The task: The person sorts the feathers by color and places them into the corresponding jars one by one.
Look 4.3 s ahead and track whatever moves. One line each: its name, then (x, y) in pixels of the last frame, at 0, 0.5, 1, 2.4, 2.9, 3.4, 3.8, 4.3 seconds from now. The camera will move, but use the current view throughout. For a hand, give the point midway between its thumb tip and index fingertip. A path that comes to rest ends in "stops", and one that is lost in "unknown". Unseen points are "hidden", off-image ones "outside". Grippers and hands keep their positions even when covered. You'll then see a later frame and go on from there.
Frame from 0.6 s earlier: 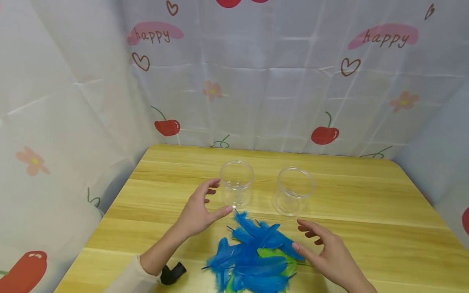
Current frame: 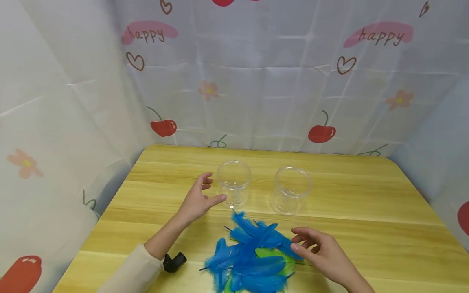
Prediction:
blue feather: (259, 266) (259, 266) (259, 266) (258, 265) (258, 265) (257, 263) (259, 257) (267, 244)
left hand: (220, 184) (225, 181) (229, 179) stops
right hand: (293, 237) (290, 243) (284, 253) (279, 264) (278, 263) (278, 260) (283, 256) (291, 243)

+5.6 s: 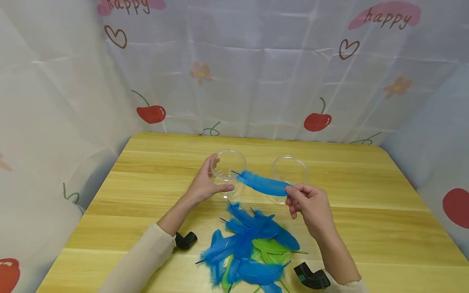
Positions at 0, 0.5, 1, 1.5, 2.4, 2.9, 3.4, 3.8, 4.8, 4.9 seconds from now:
blue feather: (263, 185) (254, 174) (247, 170) (228, 177) stops
right hand: (288, 193) (276, 181) (265, 176) (267, 178) (279, 185) (284, 194) (287, 203) (287, 207) (275, 216) (274, 216)

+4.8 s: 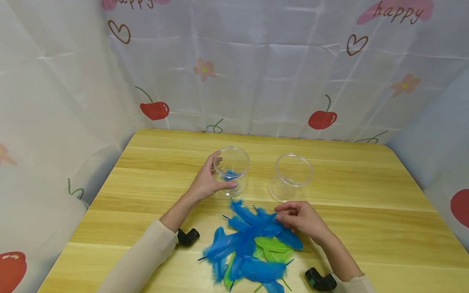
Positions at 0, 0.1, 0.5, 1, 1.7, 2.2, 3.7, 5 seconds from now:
blue feather: (260, 225) (260, 225) (259, 224) (260, 222) (262, 209) (265, 203) (255, 162) (234, 172)
right hand: (278, 214) (277, 215) (276, 218) (277, 216) (285, 208) (289, 203) (276, 174) (266, 174)

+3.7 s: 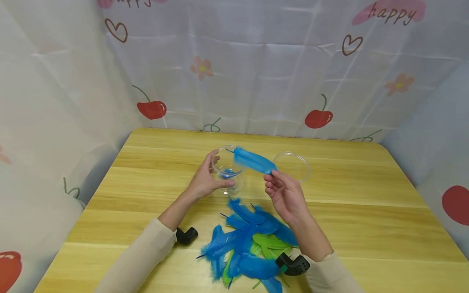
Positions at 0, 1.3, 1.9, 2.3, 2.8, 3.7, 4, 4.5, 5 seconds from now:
blue feather: (253, 160) (232, 171) stops
right hand: (273, 172) (263, 172) (270, 183) (271, 185) (269, 190) (257, 206) (255, 211) (253, 218) (252, 227)

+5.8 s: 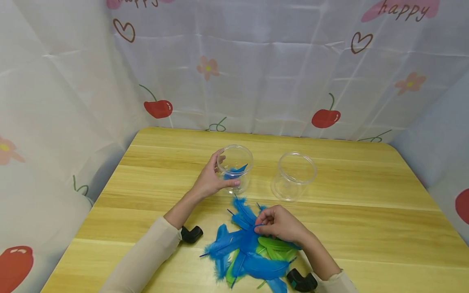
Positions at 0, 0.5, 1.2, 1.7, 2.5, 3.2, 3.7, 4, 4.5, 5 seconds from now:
blue feather: (233, 241) (234, 238) (241, 226) (247, 210) (251, 197) (255, 192) (264, 174) (262, 168) (255, 161) (242, 167)
blue feather: (245, 250) (244, 247) hidden hidden (252, 204) (263, 212) (270, 218) stops
right hand: (258, 230) (259, 224) (263, 210) (270, 200) (276, 190) (280, 187) (291, 174) (290, 168) (278, 165) (270, 167)

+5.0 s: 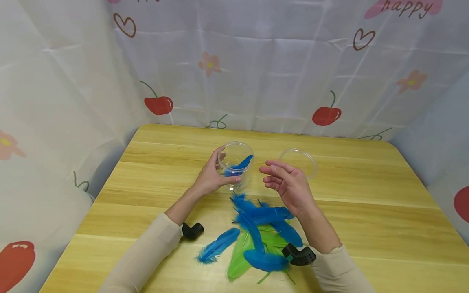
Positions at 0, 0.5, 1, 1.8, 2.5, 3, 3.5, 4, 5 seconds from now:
blue feather: (271, 215) (271, 215) (271, 215) (271, 215) (270, 214) (270, 213) (270, 211) (274, 206) (277, 193)
right hand: (271, 164) (275, 166) (284, 179) (297, 194) (288, 210) (287, 212) (290, 208) (296, 203) (303, 192)

